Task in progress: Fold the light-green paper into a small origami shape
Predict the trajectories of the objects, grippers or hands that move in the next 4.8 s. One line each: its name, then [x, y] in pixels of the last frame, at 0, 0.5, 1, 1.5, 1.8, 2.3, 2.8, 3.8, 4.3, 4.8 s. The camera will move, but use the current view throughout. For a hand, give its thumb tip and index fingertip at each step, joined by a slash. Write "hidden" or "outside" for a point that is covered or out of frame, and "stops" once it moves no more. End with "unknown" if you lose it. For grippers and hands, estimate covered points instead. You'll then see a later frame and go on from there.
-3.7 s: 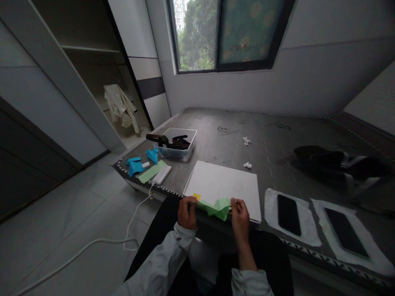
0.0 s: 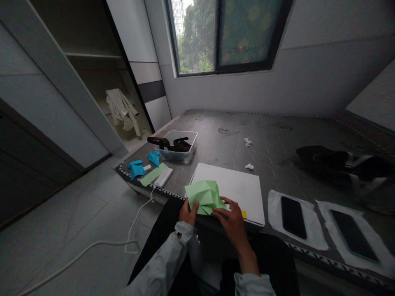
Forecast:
light-green origami paper: [204, 197] [205, 196] [202, 200] [209, 214] [212, 211] [213, 211] [212, 209] [207, 226] [210, 216] [213, 208]
left hand: [198, 201]/[196, 197] [196, 199]/[194, 199] [183, 191]/[181, 188] [196, 199]/[197, 197] [197, 202]/[196, 204] [195, 204]/[198, 202] [193, 205]/[195, 205] [199, 209]/[197, 211] unknown
right hand: [215, 212]/[214, 209] [220, 209]/[218, 209] [237, 204]/[230, 206] [224, 208]/[220, 207] [232, 203]/[230, 208] [236, 211]/[233, 210] [255, 208]/[235, 203] [214, 230]/[212, 224] [219, 219]/[215, 222] [214, 211]/[215, 210]

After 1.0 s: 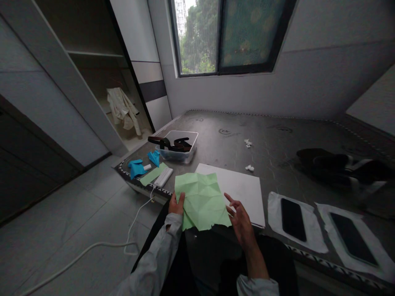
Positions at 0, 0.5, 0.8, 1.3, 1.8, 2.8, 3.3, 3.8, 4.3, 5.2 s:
light-green origami paper: [202, 201] [209, 215] [212, 212] [213, 212] [212, 209] [207, 226] [210, 217] [213, 208] [221, 211] [226, 214]
left hand: [183, 191]/[182, 188] [197, 200]/[198, 198] [197, 202]/[196, 204] [195, 204]/[198, 202] [194, 206]/[195, 206] [200, 209]/[197, 212] unknown
right hand: [237, 205]/[231, 207] [224, 209]/[220, 208] [233, 204]/[230, 209] [236, 212]/[233, 211] [255, 209]/[236, 204] [214, 231]/[212, 225] [220, 220]/[215, 222] [215, 212]/[215, 211] [219, 214]/[221, 209] [226, 218]/[224, 214]

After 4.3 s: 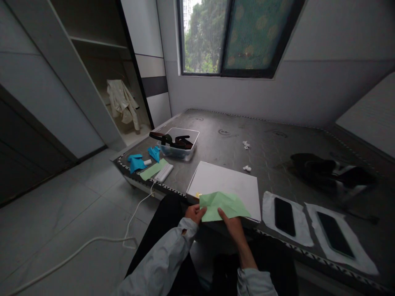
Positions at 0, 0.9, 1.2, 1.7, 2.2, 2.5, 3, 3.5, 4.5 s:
light-green origami paper: [221, 206] [225, 209] [224, 210] [223, 208] [212, 207] [209, 195] [212, 234] [221, 214] [217, 207]
left hand: [208, 207]/[209, 207] [210, 218]/[210, 213] [209, 211]/[204, 213] [211, 211]/[209, 210] [208, 208]/[208, 208] [203, 203]/[204, 202] [210, 218]/[205, 220] [212, 220]/[209, 216] [207, 210]/[208, 213]
right hand: [219, 209]/[221, 205] [225, 213]/[224, 209] [223, 215]/[220, 212] [218, 212]/[217, 207] [219, 211]/[218, 208] [225, 207]/[219, 206] [222, 211]/[211, 216] [228, 207]/[226, 206] [217, 212]/[216, 209]

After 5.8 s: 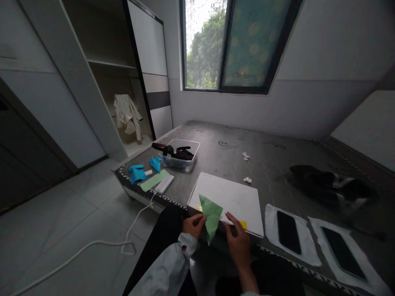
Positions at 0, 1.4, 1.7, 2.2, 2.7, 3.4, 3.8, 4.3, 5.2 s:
light-green origami paper: [210, 216] [208, 211] [207, 211] [207, 211] [207, 212] [211, 214] [210, 213] [212, 223] [216, 230]
left hand: [207, 218]/[207, 218] [210, 220]/[209, 220] [211, 220]/[210, 220] [211, 222]/[210, 220] [210, 221]/[209, 222] [209, 222]/[209, 222] [209, 222]/[210, 227] [206, 220]/[207, 220] [204, 225]/[209, 218]
right hand: [224, 223]/[226, 214] [214, 227]/[210, 216] [214, 227]/[210, 217] [213, 228]/[209, 218] [211, 230]/[207, 220] [213, 228]/[209, 222] [213, 229]/[210, 219] [219, 227]/[216, 219] [228, 240]/[222, 220]

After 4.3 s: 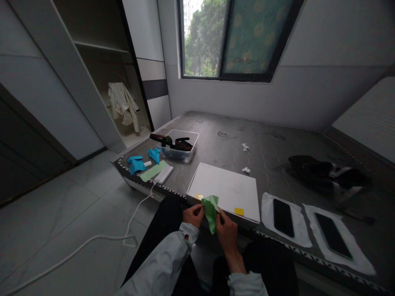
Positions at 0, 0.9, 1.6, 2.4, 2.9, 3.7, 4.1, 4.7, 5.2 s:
light-green origami paper: [210, 210] [214, 217] [214, 218] [211, 212] [211, 215] [215, 216] [220, 218] [216, 218] [211, 228]
left hand: [205, 207]/[206, 208] [202, 212]/[207, 206] [210, 212]/[209, 207] [203, 208]/[205, 202] [204, 208]/[206, 205] [209, 207]/[206, 206] [215, 228]/[214, 210] [210, 215]/[209, 213] [209, 210]/[208, 215]
right hand: [217, 214]/[214, 207] [226, 225]/[220, 207] [223, 212]/[221, 204] [220, 219]/[218, 207] [219, 223]/[215, 211] [224, 209]/[228, 200] [224, 211]/[229, 202] [220, 213]/[221, 206] [212, 222]/[212, 211]

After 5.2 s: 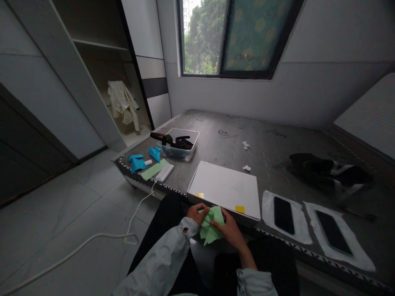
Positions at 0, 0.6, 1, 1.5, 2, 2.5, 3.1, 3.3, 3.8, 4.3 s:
light-green origami paper: [212, 225] [218, 220] [215, 211] [213, 222] [210, 216] [212, 213] stops
left hand: [209, 208]/[208, 212] [213, 213]/[216, 210] [214, 220]/[217, 208] [209, 212]/[213, 214] [205, 205]/[205, 202] [202, 200]/[209, 202] [208, 213]/[210, 201] [211, 220]/[212, 208] [212, 216]/[208, 207] [212, 216]/[209, 200]
right hand: [212, 219]/[213, 209] [221, 210]/[219, 211] [218, 212]/[216, 206] [222, 211]/[221, 207] [218, 219]/[215, 210] [221, 209]/[220, 210] [224, 210]/[222, 202] [225, 211]/[224, 199] [216, 214]/[215, 208] [215, 212]/[215, 213]

